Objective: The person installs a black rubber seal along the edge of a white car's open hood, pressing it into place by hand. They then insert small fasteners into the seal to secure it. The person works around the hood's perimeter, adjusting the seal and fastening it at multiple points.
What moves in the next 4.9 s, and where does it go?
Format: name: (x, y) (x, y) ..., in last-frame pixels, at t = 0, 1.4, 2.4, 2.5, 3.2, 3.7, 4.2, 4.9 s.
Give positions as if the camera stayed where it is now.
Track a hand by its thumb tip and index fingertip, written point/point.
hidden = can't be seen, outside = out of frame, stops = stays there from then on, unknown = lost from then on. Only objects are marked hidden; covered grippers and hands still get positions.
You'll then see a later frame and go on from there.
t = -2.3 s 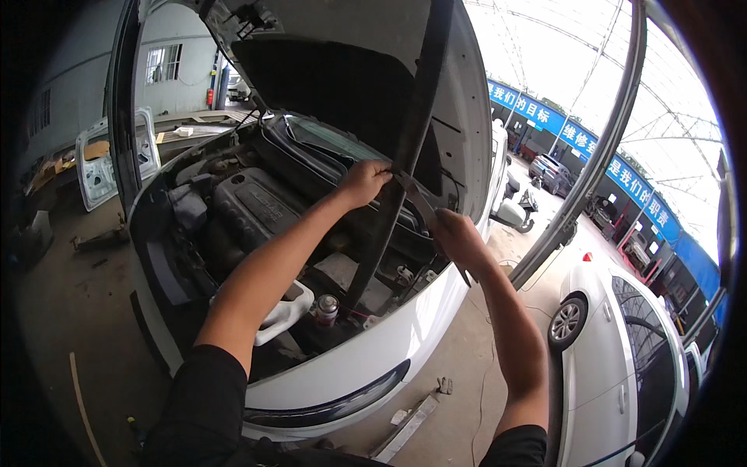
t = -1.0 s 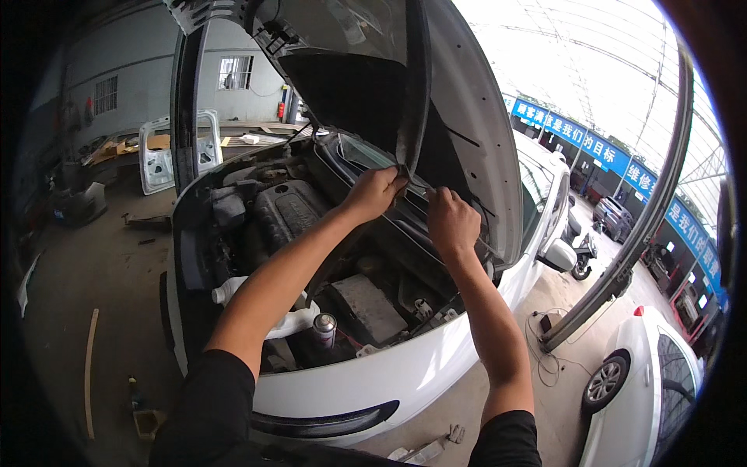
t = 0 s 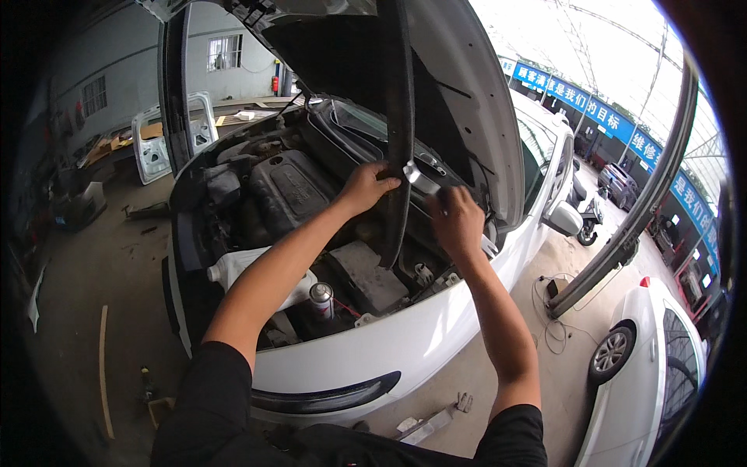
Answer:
black rubber seal strip: (402, 123) (401, 138) (399, 145) (396, 151) (349, 159) (356, 159) (406, 165) (408, 165)
metal forked pry tool: (430, 187) (453, 215) (431, 235) (429, 241) (537, 355) (497, 408) (479, 281) (486, 262)
left hand: (398, 184)/(400, 172) (394, 199)/(392, 195) (400, 216)/(398, 209) (394, 222)/(395, 218) (381, 224)/(389, 225) (391, 225)/(397, 225) (414, 237)/(407, 241) (413, 246)/(412, 243)
right hand: (439, 196)/(449, 197) (428, 208)/(438, 201) (430, 241)/(447, 245) (429, 249)/(445, 251) (555, 334)/(546, 340) (505, 383)/(501, 386) (437, 246)/(442, 249) (442, 248)/(439, 245)

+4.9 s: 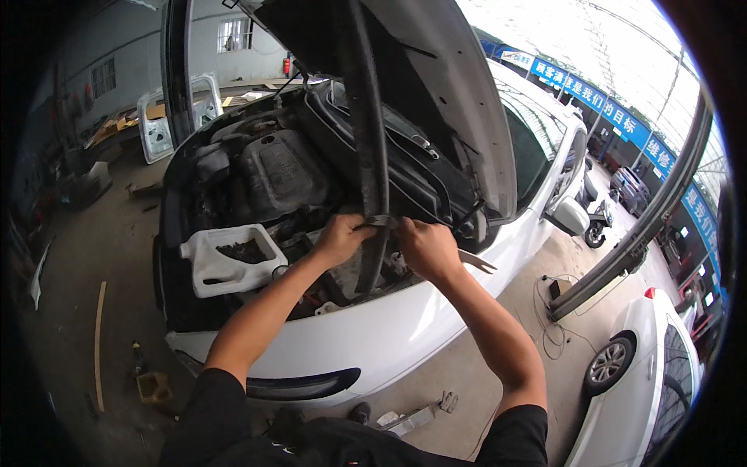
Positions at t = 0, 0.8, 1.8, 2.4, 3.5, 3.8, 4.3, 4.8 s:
black rubber seal strip: (371, 140) (367, 151) (396, 119) (358, 134) (272, 156) (279, 165) (284, 172) (257, 177)
metal forked pry tool: (458, 255) (449, 254) hidden (522, 373) (405, 352) (406, 355) (403, 359) (392, 320)
left hand: (374, 231)/(374, 228) (366, 211)/(365, 204) (387, 205)/(390, 203) (378, 214)/(372, 212) (353, 209)/(356, 226) (360, 212)/(365, 227) (365, 211)/(376, 228) (348, 201)/(359, 217)
right hand: (404, 235)/(403, 231) (387, 220)/(395, 210) (419, 210)/(415, 205) (513, 371)/(510, 378) (403, 356)/(409, 364) (402, 357)/(408, 364) (397, 361)/(408, 366) (387, 327)/(400, 328)

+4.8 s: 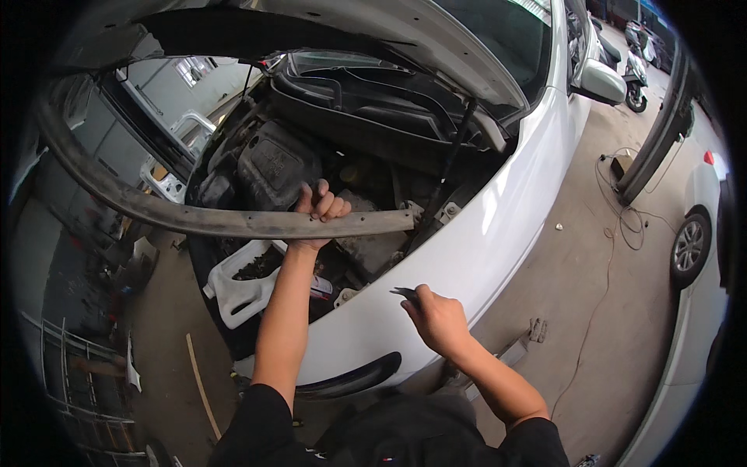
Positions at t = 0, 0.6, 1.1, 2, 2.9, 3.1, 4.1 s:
black rubber seal strip: (193, 219) (158, 217) (233, 146) (303, 65) outside outside (319, 58)
metal forked pry tool: (410, 295) (346, 218) (346, 206) (423, 198) (419, 173) (420, 180) (577, 349)
left hand: (302, 183)/(321, 194) (292, 197)/(308, 203) (322, 219)/(322, 217) (340, 220)/(334, 223) (338, 201)/(334, 202) (337, 186)/(332, 184) (341, 183)/(336, 191)
right hand: (405, 305)/(422, 302) (344, 231)/(359, 224) (345, 217)/(357, 212) (362, 208)/(367, 204) (350, 200)/(353, 187) (348, 179)/(354, 174) (602, 283)/(596, 294)

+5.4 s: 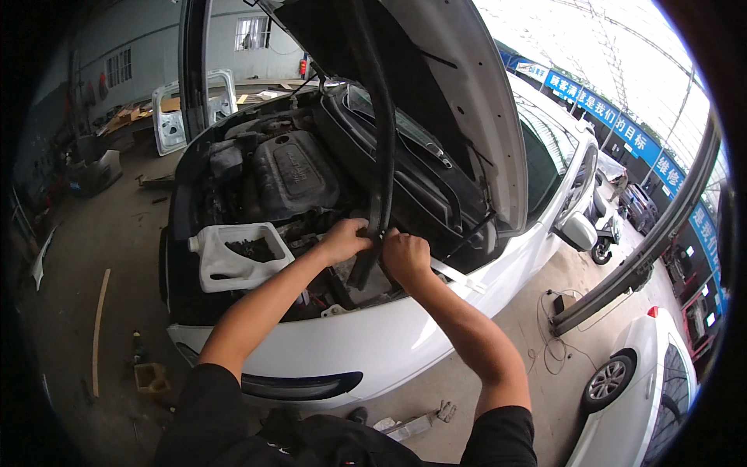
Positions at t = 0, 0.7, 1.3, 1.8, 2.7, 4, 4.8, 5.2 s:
black rubber seal strip: (384, 134) (389, 132) (377, 130) (368, 120) (359, 108) (357, 134) (327, 141) (361, 128)
metal forked pry tool: (441, 267) (448, 262) (451, 254) (462, 246) hidden (420, 308) (467, 279) (463, 274)
left hand: (371, 245)/(375, 234) (378, 244)/(384, 232) (374, 247)/(381, 247) (377, 239)/(382, 228) (390, 239)/(388, 233) (390, 232)/(393, 236) (385, 246)/(384, 253) (388, 248)/(386, 256)
right hand: (392, 244)/(396, 246) (402, 240)/(407, 240) (392, 249)/(395, 238) (398, 245)/(402, 237) (407, 218)/(404, 213) (401, 264)/(401, 273) (414, 273)/(415, 269) (409, 273)/(409, 264)

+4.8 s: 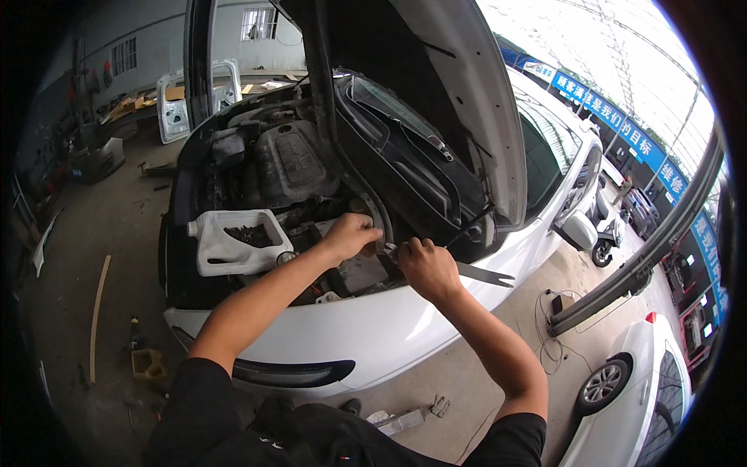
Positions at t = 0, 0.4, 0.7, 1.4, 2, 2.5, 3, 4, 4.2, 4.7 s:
black rubber seal strip: (326, 128) (359, 116) (382, 84) (394, 67) (428, 78) (364, 82) (371, 102) (316, 138) (298, 138) (306, 122)
metal forked pry tool: (462, 270) (458, 265) (464, 254) (451, 239) (460, 230) (446, 222) (453, 239) (484, 383) (486, 398) (373, 235)
left hand: (380, 233)/(379, 241) (383, 236)/(381, 244) (383, 230)/(388, 236) (370, 218)/(371, 217) (366, 228)/(378, 212) (374, 220)/(370, 229) (371, 239)/(363, 240) (368, 247)/(366, 259) (370, 236)/(360, 245) (343, 242)/(337, 239)
right hand: (408, 262)/(410, 258) (404, 262)/(404, 253) (399, 246)/(401, 237) (390, 227)/(388, 215) (387, 222)/(376, 207) (385, 223)/(382, 209) (389, 232)/(381, 222) (460, 463)/(463, 464) (481, 367)/(484, 370) (351, 198)/(355, 197)

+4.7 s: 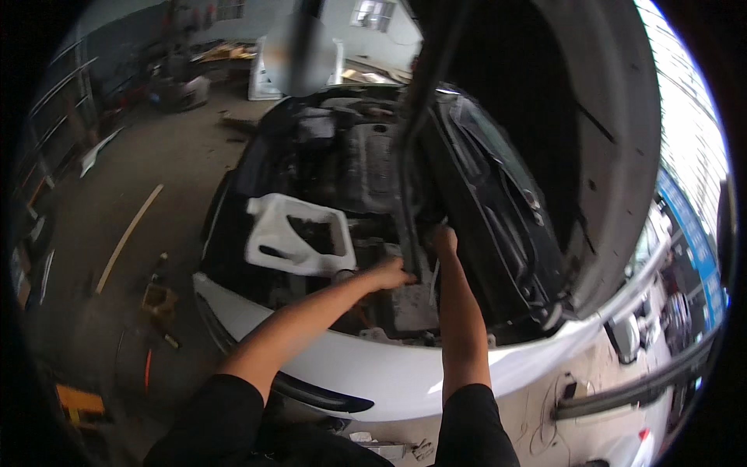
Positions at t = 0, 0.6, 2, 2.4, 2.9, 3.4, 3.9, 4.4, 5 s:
black rubber seal strip: (406, 134) (480, 127) (548, 229) (550, 229) (548, 231) (536, 233) (537, 235) (541, 248) (547, 237)
metal forked pry tool: (435, 274) (417, 298) stops
white cut-open jug of fasteners: (300, 236) (300, 236) (300, 236) (299, 239) (329, 230) (327, 214) stops
spray can with red straw: (344, 278) (344, 278) (344, 278) (344, 278) (344, 278) (344, 278) (367, 275) stops
left hand: (407, 275)/(400, 269) (407, 284)/(396, 277) (313, 235)/(318, 235) (297, 205)/(298, 202) (309, 210)/(307, 210) (340, 257)/(359, 242) (371, 294)/(369, 262) (354, 261)/(357, 238) (331, 237)/(331, 237)
right hand: (425, 227)/(429, 227) (428, 243)/(428, 240) (441, 274)/(442, 275) (440, 275)/(443, 277) (442, 274)/(445, 278) (428, 268)/(431, 270) (431, 265)/(436, 266) (442, 269)/(447, 268) (441, 271)/(445, 273)

